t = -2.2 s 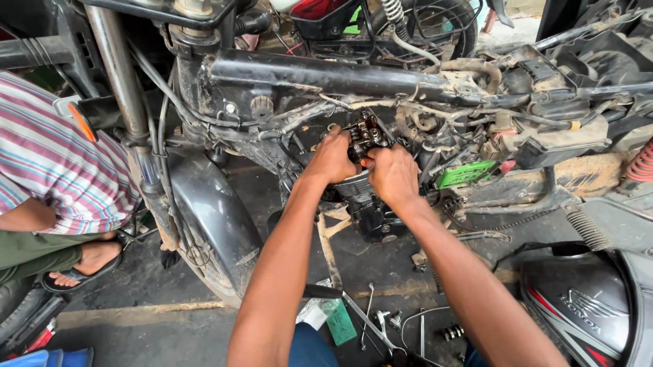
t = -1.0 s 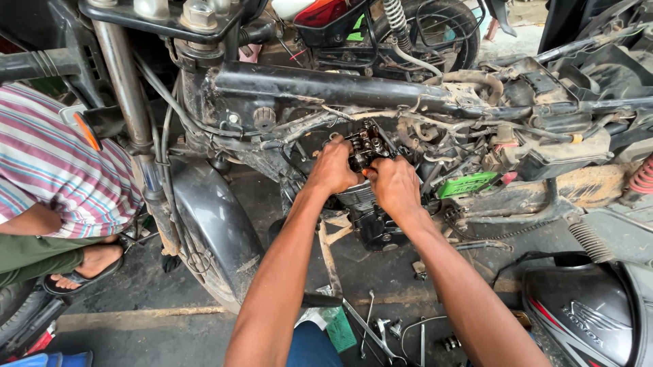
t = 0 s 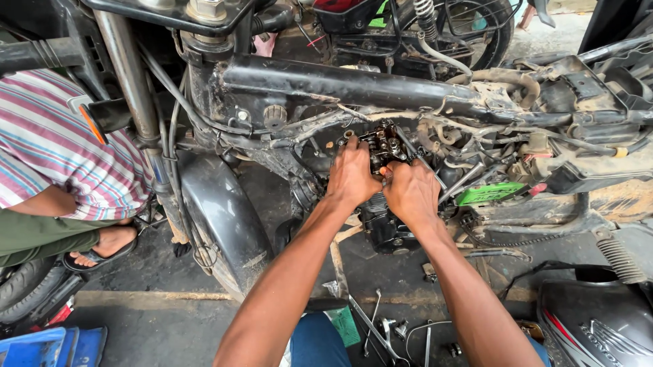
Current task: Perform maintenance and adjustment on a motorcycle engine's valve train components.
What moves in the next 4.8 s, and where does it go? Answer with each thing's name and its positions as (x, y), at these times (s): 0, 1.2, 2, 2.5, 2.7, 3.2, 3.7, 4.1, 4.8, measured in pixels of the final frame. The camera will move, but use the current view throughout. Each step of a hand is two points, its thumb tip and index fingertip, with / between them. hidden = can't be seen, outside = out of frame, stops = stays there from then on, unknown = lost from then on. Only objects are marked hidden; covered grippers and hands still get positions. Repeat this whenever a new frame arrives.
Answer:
right hand: (390, 179)/(390, 167) (379, 166)/(375, 176) (374, 173)/(373, 184) (378, 168)/(376, 186) (379, 169)/(379, 187) (375, 166)/(377, 183) (379, 170)/(382, 187) (380, 166)/(383, 184) (380, 168)/(388, 188)

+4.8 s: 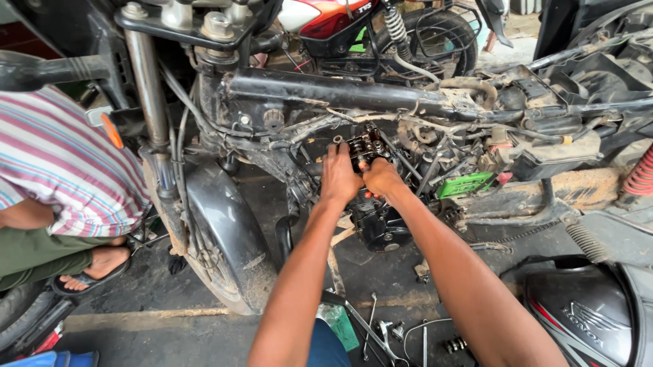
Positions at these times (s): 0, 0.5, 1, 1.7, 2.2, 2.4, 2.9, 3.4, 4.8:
left hand: (359, 182)/(343, 146) (359, 181)/(339, 159) (357, 179)/(345, 159) (364, 178)/(340, 153) (361, 178)/(354, 156) (360, 180)/(354, 159) (354, 177)/(350, 148) (361, 177)/(350, 133) (357, 152)/(358, 145)
right hand: (359, 163)/(367, 181) (360, 166)/(362, 184) (362, 171)/(366, 186) (372, 178)/(371, 177) (359, 162)/(365, 182) (362, 162)/(365, 182) (362, 165)/(366, 184) (364, 166)/(367, 183) (357, 166)/(366, 184)

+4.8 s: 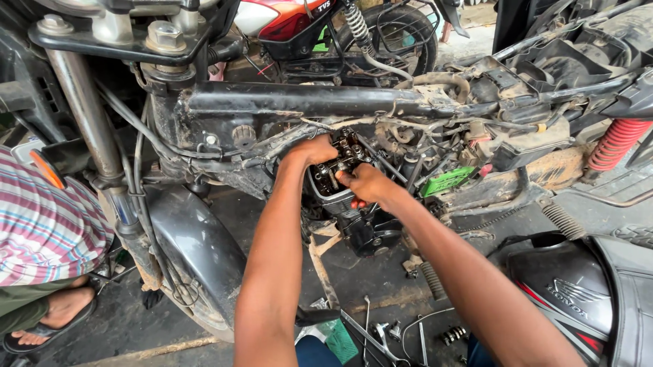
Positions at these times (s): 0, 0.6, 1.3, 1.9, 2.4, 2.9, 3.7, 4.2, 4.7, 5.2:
left hand: (332, 156)/(332, 147) (337, 152)/(338, 141) (350, 140)/(344, 142) (341, 148)/(342, 149) (336, 149)/(331, 147) (342, 150)/(339, 142) (346, 148)/(341, 138) (345, 145)/(343, 133) (342, 139)/(342, 138) (343, 149)/(344, 145)
right hand: (336, 173)/(347, 190) (346, 178)/(355, 192) (345, 177)/(356, 191) (344, 176)/(356, 187) (342, 174)/(355, 181) (348, 172)/(361, 184) (351, 178)/(359, 180) (349, 173)/(363, 166) (349, 173)/(365, 180) (348, 172)/(360, 177)

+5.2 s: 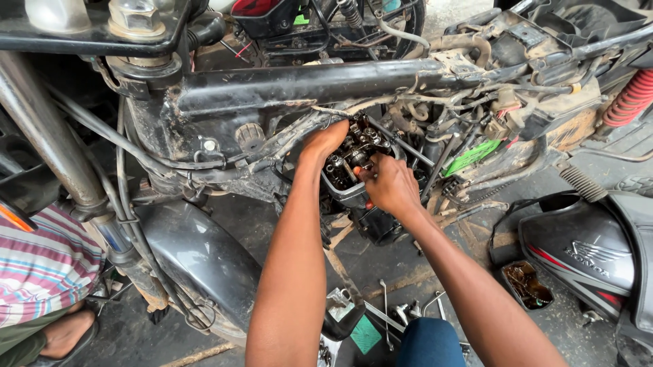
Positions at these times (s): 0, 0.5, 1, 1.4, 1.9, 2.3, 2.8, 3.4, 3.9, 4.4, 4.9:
left hand: (350, 143)/(349, 138) (351, 145)/(351, 140) (345, 145)/(338, 137) (350, 142)/(344, 137) (352, 135)/(348, 133) (361, 141)/(355, 133) (359, 135)/(348, 132) (342, 132)/(339, 130) (345, 128)/(342, 127) (351, 135)/(350, 140) (353, 133)/(351, 136)
right hand: (360, 169)/(373, 172) (361, 177)/(372, 166) (359, 174)/(373, 177) (360, 172)/(371, 169) (365, 169)/(377, 174) (363, 170)/(375, 171) (359, 180)/(369, 169) (371, 172)/(378, 142) (361, 176)/(361, 162) (356, 175)/(365, 158) (353, 170)/(369, 164)

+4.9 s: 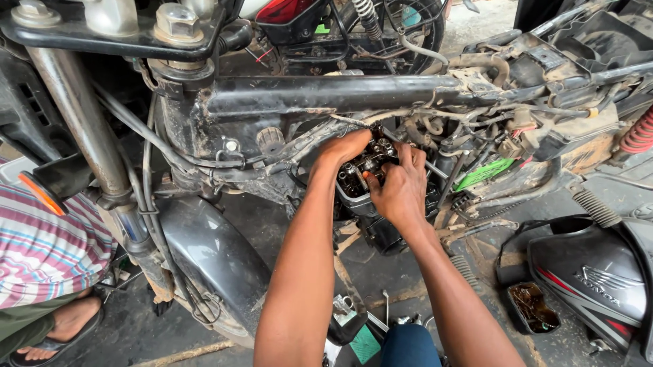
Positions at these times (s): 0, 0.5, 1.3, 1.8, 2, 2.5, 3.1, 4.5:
left hand: (369, 141)/(366, 144) (365, 141)/(364, 142) (359, 151)/(354, 153) (360, 148)/(354, 151) (357, 150)/(351, 151) (360, 150)/(357, 151) (360, 145)/(354, 139) (362, 202)/(358, 190)

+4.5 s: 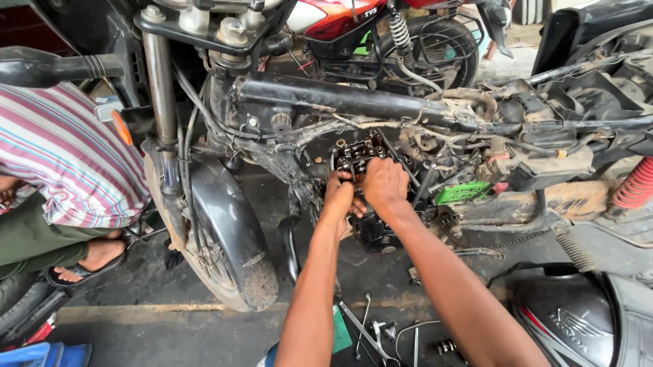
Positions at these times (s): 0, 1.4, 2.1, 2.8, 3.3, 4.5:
metal rocker arm and camshaft assembly: (359, 156) (357, 154) (360, 153) (372, 154) (371, 159) (376, 160)
left hand: (350, 185)/(350, 176) (345, 194)/(340, 174) (349, 178)/(342, 165) (358, 152)/(355, 153) (361, 158)/(360, 159) (367, 156)/(362, 152)
right hand: (364, 173)/(374, 174) (361, 171)/(359, 179) (363, 167)/(363, 179) (368, 165)/(376, 178) (367, 170)/(376, 184) (374, 172)/(377, 178)

